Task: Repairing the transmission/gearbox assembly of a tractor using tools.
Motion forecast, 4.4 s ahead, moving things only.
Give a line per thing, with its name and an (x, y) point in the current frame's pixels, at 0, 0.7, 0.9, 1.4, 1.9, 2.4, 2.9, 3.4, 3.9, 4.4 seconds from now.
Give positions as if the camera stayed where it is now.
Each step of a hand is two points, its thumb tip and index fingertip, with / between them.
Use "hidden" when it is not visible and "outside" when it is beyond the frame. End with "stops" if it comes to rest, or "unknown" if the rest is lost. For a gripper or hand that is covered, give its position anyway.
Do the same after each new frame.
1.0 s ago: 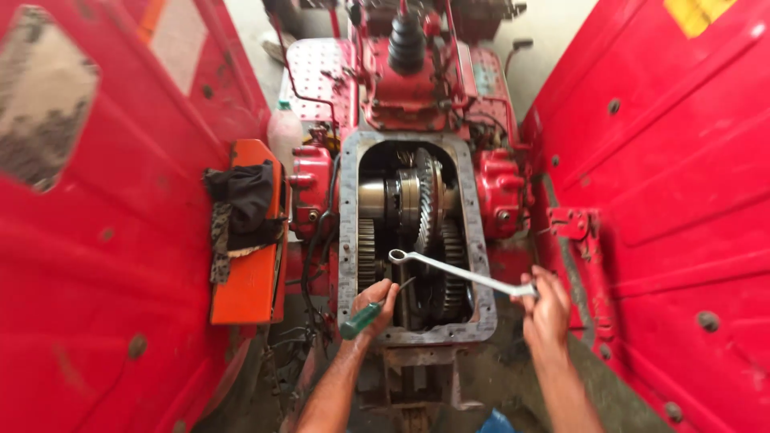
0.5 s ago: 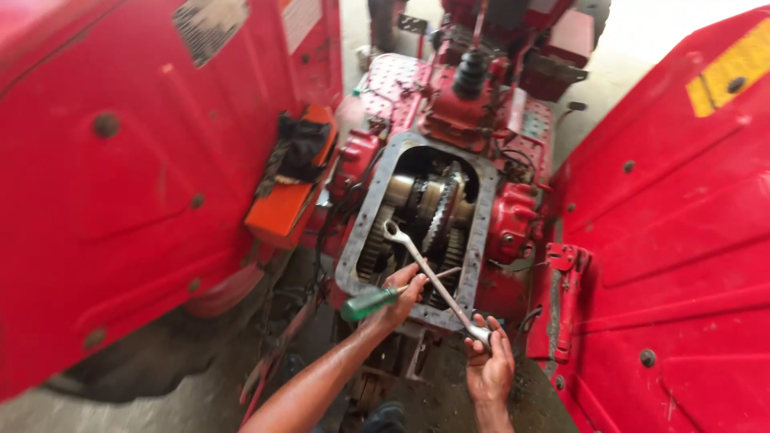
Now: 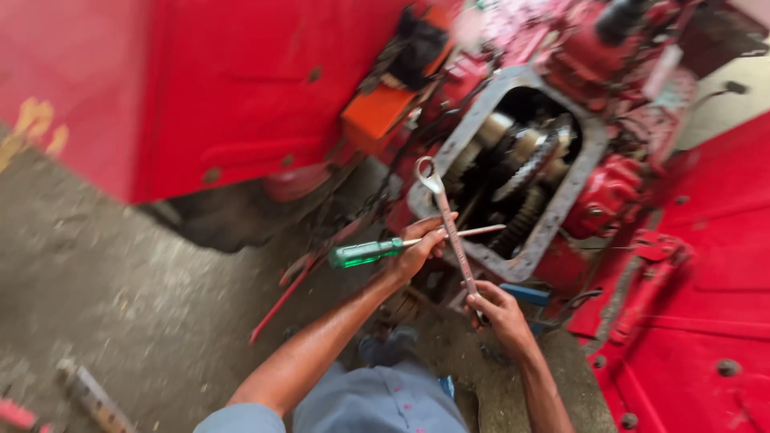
silver ring spanner: (454, 238) (220, 246) (185, 261) (163, 219) (138, 171) hidden hidden hidden hidden hidden
green-handled screwdriver: (391, 247) (209, 285) (157, 330) (108, 368) (232, 221) (368, 190) (591, 166) (555, 116) (567, 87) (522, 163)
left hand: (441, 230)/(451, 213) (237, 253)/(239, 241) (175, 289)/(183, 281) (111, 321)/(121, 315) (266, 184)/(270, 192) (402, 199)/(408, 211) (596, 187)/(597, 204) (566, 133)/(566, 152) (574, 113)/(583, 125) (509, 169)/(544, 148)
right hand: (472, 296)/(466, 285) (303, 272)/(302, 273) (235, 273)/(237, 279) (144, 294)/(135, 301) (311, 198)/(303, 194) (535, 239)/(525, 233) outside outside unknown

